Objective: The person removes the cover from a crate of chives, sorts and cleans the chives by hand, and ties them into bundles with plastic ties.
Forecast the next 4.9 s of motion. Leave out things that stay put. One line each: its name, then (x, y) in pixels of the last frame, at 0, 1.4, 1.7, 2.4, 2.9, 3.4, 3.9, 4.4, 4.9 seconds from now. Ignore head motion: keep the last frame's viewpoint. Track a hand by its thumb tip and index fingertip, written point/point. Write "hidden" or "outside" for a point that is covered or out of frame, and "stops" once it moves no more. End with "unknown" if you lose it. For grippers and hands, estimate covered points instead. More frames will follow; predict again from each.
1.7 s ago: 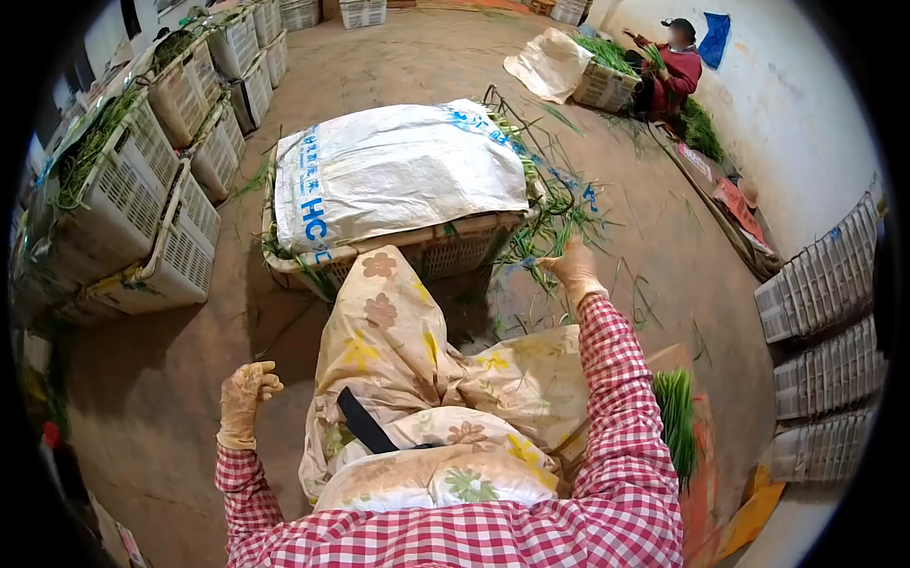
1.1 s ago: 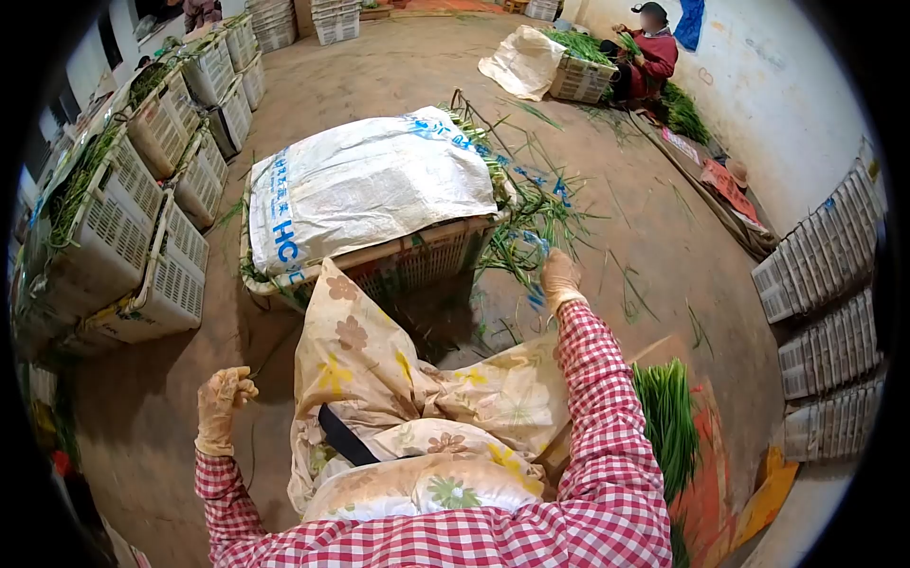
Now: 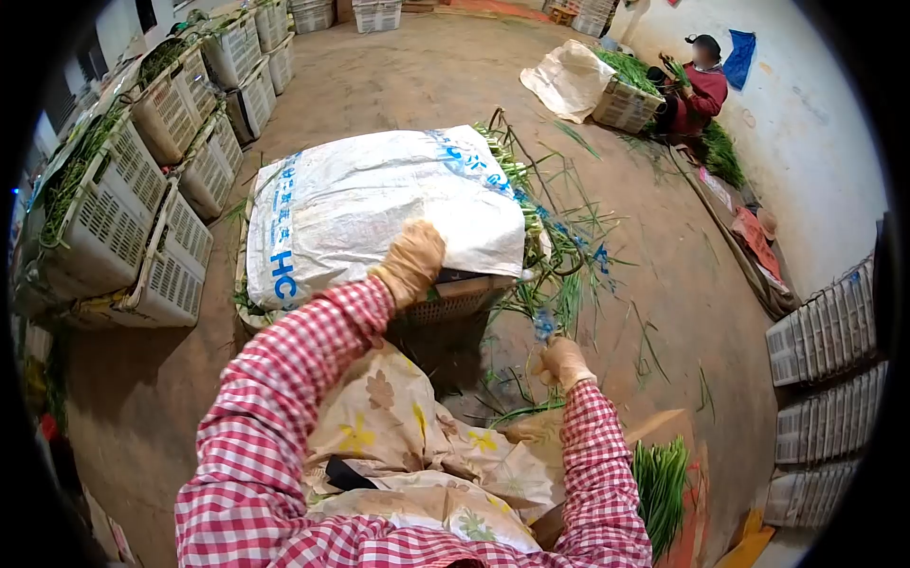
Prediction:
white woven sack cover with printed lining: (384, 210) (340, 211) (351, 121) (366, 211) (366, 210) (375, 203) (366, 165) (333, 68) (365, 97)
blue plastic tie: (545, 325) (483, 346) (470, 351) (504, 306) (500, 312) (488, 322) (542, 255) (562, 233) (557, 276)
left hand: (431, 247)/(430, 235) (258, 243)/(248, 229) (198, 174)/(197, 166) (336, 373)/(342, 351) (325, 287)/(364, 298) (328, 272)/(375, 314) (279, 175)/(304, 171) (329, 123)/(317, 104) (292, 140)/(289, 151)
right hand: (545, 342)/(554, 344) (486, 332)/(489, 346) (469, 349)/(476, 350) (491, 327)/(515, 290) (498, 320)/(507, 311) (485, 332)/(496, 327) (539, 274)/(551, 257) (564, 236)/(571, 233) (591, 259)/(562, 275)

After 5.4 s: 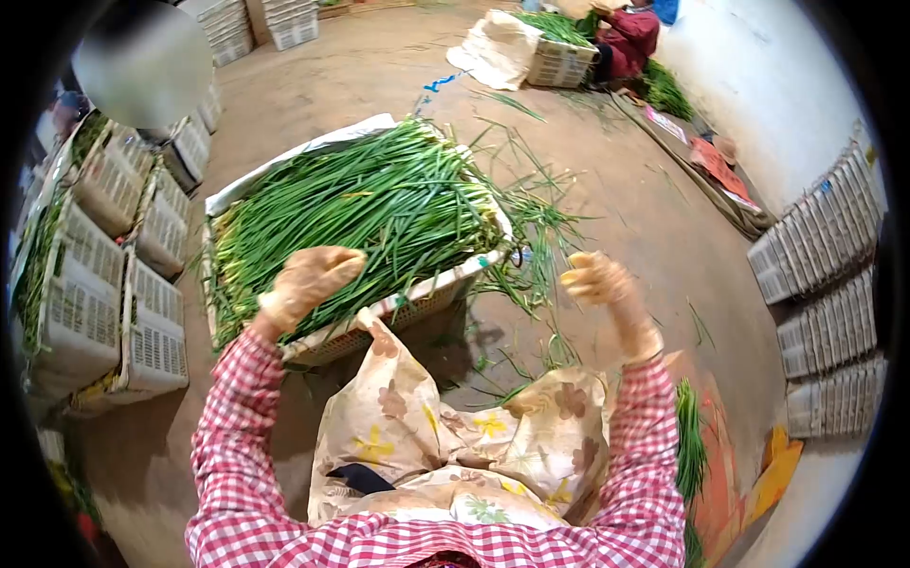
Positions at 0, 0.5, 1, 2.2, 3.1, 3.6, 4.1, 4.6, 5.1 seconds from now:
bunch of chives: hidden hidden hidden (421, 214) (384, 301) (352, 174) (445, 410) (358, 397) (375, 477)
left hand: (363, 260)/(362, 257) (434, 185)/(417, 158) (450, 195)/(416, 162) (415, 180)/(420, 157) (463, 359)/(484, 282) (313, 113)/(351, 89) (400, 334)/(449, 333) (344, 423)/(396, 408) (341, 498)/(366, 488)
right hand: (594, 256)/(569, 261) (458, 307)/(456, 303) (433, 330)/(436, 323) (478, 229)/(464, 171) (482, 324)/(491, 321) (592, 197)/(652, 127) (437, 404)/(432, 402) (434, 486)/(425, 480) (481, 378)/(439, 374)

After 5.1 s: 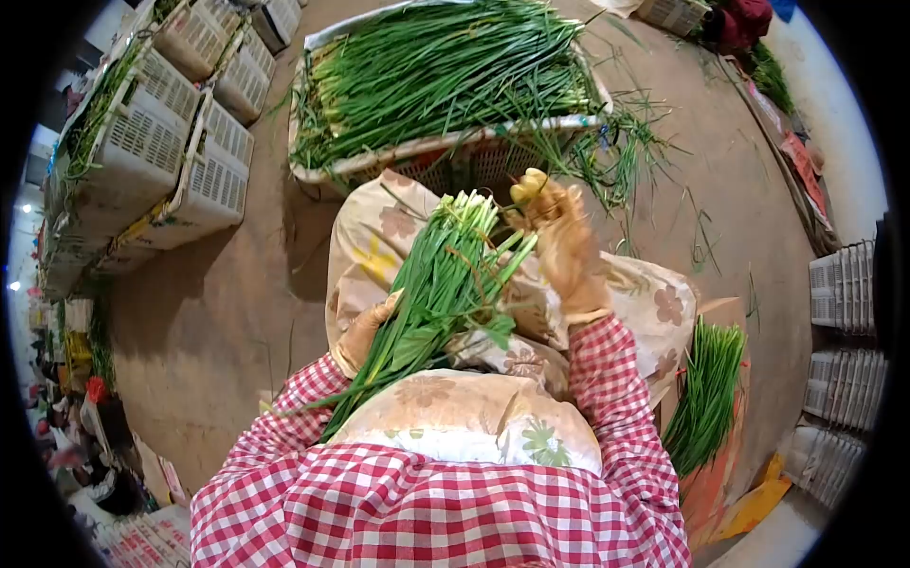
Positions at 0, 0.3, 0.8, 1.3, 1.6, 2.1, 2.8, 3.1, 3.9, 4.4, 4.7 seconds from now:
bunch of chives: (434, 291) (424, 286) (422, 273) (442, 272) (436, 282) (466, 287) (462, 290) (451, 285) (466, 287) stops
left hand: (390, 300)/(421, 298) (378, 300)/(413, 296) (377, 285)/(396, 270) (409, 296)/(431, 284) (388, 277)/(425, 276) (423, 316)/(449, 288) (401, 312)/(425, 293) (394, 295)/(425, 276) (373, 295)/(439, 272) unknown
right hand: (582, 186)/(538, 178) (667, 146)/(635, 152) (530, 284)/(512, 274) (471, 266)/(491, 209) (528, 270)/(509, 257) (495, 234)/(495, 232) (637, 193)/(643, 192) (503, 262)/(507, 234) (538, 238)/(549, 224) (597, 173)/(594, 170) (503, 201)/(502, 216)

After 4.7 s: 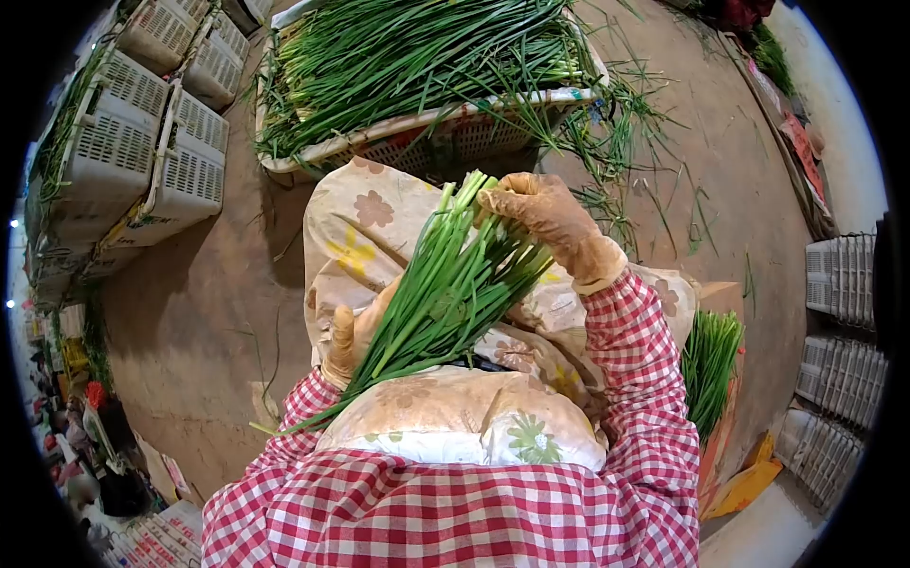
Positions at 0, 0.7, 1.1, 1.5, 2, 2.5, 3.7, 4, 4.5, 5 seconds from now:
bunch of chives: (443, 289) (442, 287) (444, 287) (449, 284) (427, 277) (429, 274) (447, 276) (450, 284) (447, 285) (469, 270)
right hand: (483, 194)/(483, 210) (484, 237)/(510, 228) (499, 227)/(505, 230) (511, 177)/(514, 188) (652, 163)/(647, 158) (438, 349)/(458, 353) (500, 195)/(502, 214) (509, 237)/(514, 230) (513, 223)/(513, 219) (673, 159)/(680, 165)

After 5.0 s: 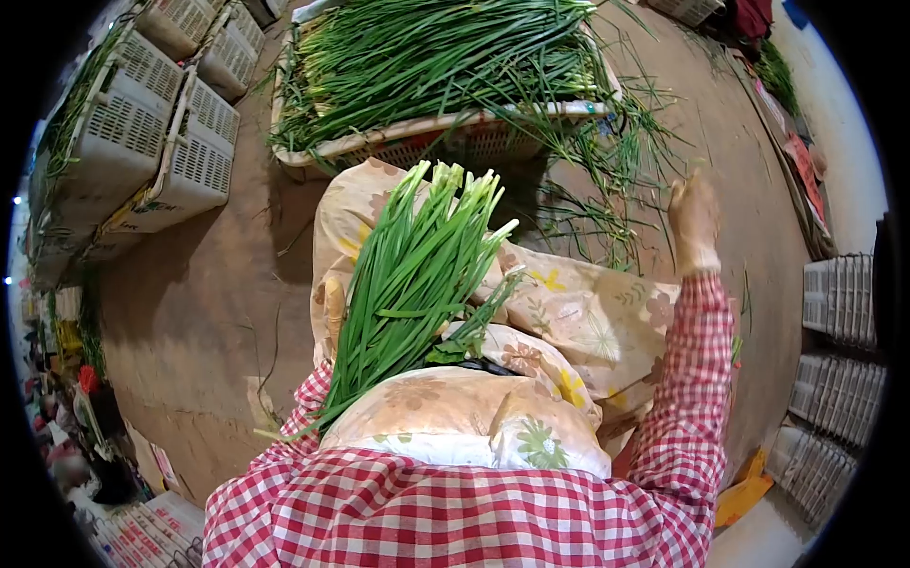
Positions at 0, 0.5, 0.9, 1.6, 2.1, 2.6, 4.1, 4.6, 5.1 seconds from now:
bunch of chives: (485, 272) (513, 257) (516, 285) (461, 271) (458, 283) (453, 276) (449, 280) (404, 282) (400, 276)
right hand: (681, 175)/(687, 181) (473, 261)/(460, 210) (536, 195)/(465, 191) (524, 301)/(526, 315) (528, 233)/(533, 204) (674, 156)/(663, 156) (530, 235)/(520, 233) unknown

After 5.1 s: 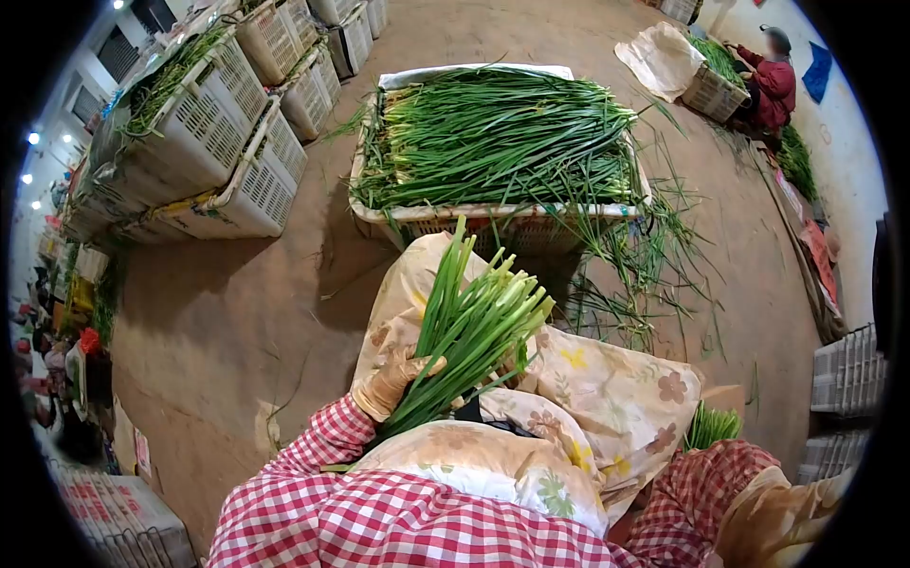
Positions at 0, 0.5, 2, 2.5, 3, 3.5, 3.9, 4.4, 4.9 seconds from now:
bunch of chives: (466, 327) (462, 331) (480, 330) (476, 325) (475, 324) (482, 327) (489, 321) (510, 365) (482, 345)
left hand: (440, 357)/(455, 337) (439, 364)/(437, 317) (450, 340)/(474, 337) (455, 358)/(478, 355) (452, 359)/(472, 351) (465, 364)/(470, 344) (467, 361)/(474, 340) (481, 388)/(498, 362) (451, 352)/(473, 348)

